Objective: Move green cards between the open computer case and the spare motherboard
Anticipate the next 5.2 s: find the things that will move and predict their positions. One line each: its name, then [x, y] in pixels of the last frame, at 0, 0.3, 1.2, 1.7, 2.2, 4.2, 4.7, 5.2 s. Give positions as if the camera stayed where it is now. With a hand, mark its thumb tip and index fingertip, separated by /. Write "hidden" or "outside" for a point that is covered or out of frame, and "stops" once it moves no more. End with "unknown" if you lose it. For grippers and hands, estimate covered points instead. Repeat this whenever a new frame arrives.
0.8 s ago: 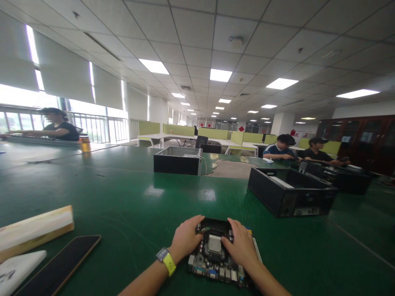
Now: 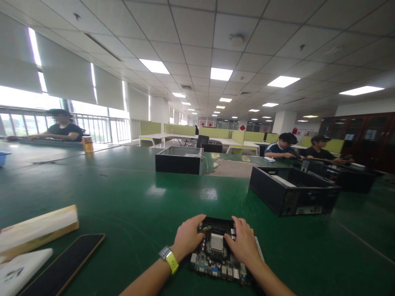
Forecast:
spare motherboard: [222, 252] [222, 252] [229, 250] [226, 245] [180, 204] [160, 193] stops
open black computer case with blue fan: [294, 190] [294, 190] [294, 190] [293, 190] [291, 191] [237, 264] stops
long green memory card: [218, 221] [219, 221] [164, 190] stops
left hand: [201, 232]/[205, 216] [200, 232]/[205, 215] [236, 291]/[240, 270] [238, 273]/[236, 266] [182, 218]/[184, 211] [218, 233]/[218, 230] [214, 233]/[215, 234] [217, 225]/[218, 228]
right hand: [229, 233]/[232, 217] [229, 233]/[232, 217] [250, 198]/[254, 191] unknown

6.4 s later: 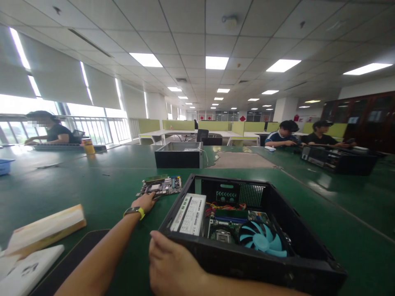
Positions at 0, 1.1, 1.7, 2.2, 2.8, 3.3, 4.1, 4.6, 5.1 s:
spare motherboard: [162, 187] [199, 198] [230, 226] [231, 244] [229, 242] stops
open black computer case with blue fan: [244, 232] [304, 186] stops
green memory card with white label: hidden hidden [222, 246] [229, 281] [207, 219] [210, 219] [211, 220] [213, 223] [214, 224]
long green memory card: [156, 179] [156, 179] [156, 179] [156, 179] [219, 211] stops
left hand: [155, 199]/[154, 194] [183, 209]/[187, 207] [211, 254]/[220, 242] [214, 287]/[225, 264] [206, 225]/[209, 211] [209, 227]/[210, 206] [209, 227]/[208, 207] [209, 228]/[210, 210] [207, 231]/[212, 209]
right hand: [149, 278]/[155, 262] [273, 200]/[269, 201] [252, 206]/[253, 205] [215, 233]/[210, 219] [229, 223]/[229, 205] [228, 222]/[227, 207] [229, 223]/[226, 209] [229, 219]/[229, 208] [227, 224]/[224, 207]

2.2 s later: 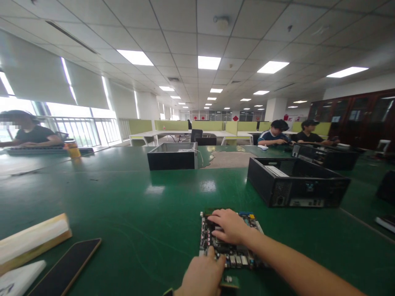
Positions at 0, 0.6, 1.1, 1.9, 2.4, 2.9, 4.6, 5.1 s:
spare motherboard: [230, 245] [227, 243] [227, 243] [227, 243] [227, 243] [227, 243] [223, 224] [178, 197]
open black computer case with blue fan: [297, 183] [297, 183] [297, 183] [297, 183] [297, 183] [297, 183] [295, 182] [289, 185]
green memory card with white label: [229, 283] [204, 221] [208, 221] [209, 222] [210, 225] [212, 226] [236, 245] [186, 207]
long green memory card: [215, 212] [217, 212] [217, 213] [215, 214] [217, 214] [216, 213] [208, 205] [208, 205]
left hand: [214, 291]/[224, 266] [204, 227]/[206, 212] [207, 229]/[207, 208] [206, 229]/[205, 209] [206, 230]/[208, 211] [204, 233]/[209, 211] [235, 249]/[233, 235] [179, 208]/[184, 201]
right hand: [213, 235]/[208, 221] [226, 223]/[226, 205] [226, 222]/[224, 207] [226, 223]/[223, 209] [226, 220]/[226, 208] [225, 225]/[221, 207] [265, 175]/[270, 171] [261, 179]/[265, 176]

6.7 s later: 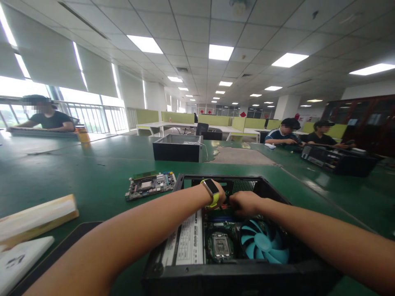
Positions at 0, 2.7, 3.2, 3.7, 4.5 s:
spare motherboard: [151, 185] hidden [154, 184] [160, 183] [192, 192]
open black computer case with blue fan: [233, 238] [235, 234] [263, 202] [287, 190] [302, 186]
right hand: [239, 214]/[234, 208] [157, 282]/[157, 263] [195, 240]/[197, 218] [228, 200]/[230, 190] [255, 193]/[256, 187]

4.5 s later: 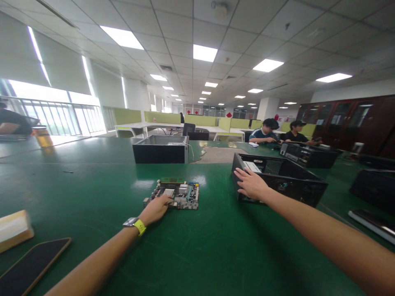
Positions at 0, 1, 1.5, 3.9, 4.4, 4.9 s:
spare motherboard: [176, 196] [201, 216] [209, 230] [206, 233] stops
green memory card with white label: hidden [199, 230] [216, 247] hidden [208, 229] [230, 272]
long green memory card: [172, 181] [172, 181] [172, 181] [197, 205] stops
left hand: [166, 206]/[176, 203] [188, 236]/[202, 226] [208, 256]/[215, 251] [182, 210]/[187, 206] [199, 233]/[210, 222] [223, 265]/[233, 246]
right hand: [238, 191]/[239, 185] [240, 191]/[244, 188] [212, 209]/[212, 200] stops

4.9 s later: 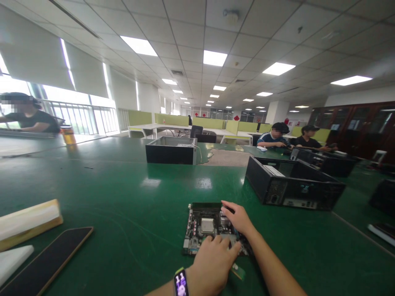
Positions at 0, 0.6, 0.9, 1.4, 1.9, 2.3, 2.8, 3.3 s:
spare motherboard: [215, 230] [214, 227] [191, 208] [153, 190] [145, 187] [144, 187] [140, 186] [140, 186]
open black computer case with blue fan: [294, 183] [294, 183] [293, 183] [292, 182] [292, 182] [283, 192] [235, 220] [222, 226]
green memory card with white label: [238, 271] [234, 274] [207, 232] [163, 202] hidden hidden hidden hidden
long green memory card: [207, 206] [144, 176] stops
left hand: [231, 265]/[241, 247] [228, 261]/[235, 244] [199, 227]/[208, 220] [157, 202]/[165, 198] [149, 196]/[156, 187] [156, 191]/[164, 181] [190, 171]/[201, 165] [208, 201]/[209, 201]
right hand: [223, 209]/[221, 202] [233, 195]/[233, 189] [259, 176]/[265, 171] [264, 174]/[274, 171] [264, 176]/[272, 173] [258, 182]/[261, 183] [192, 227]/[196, 222] [219, 215]/[224, 220]

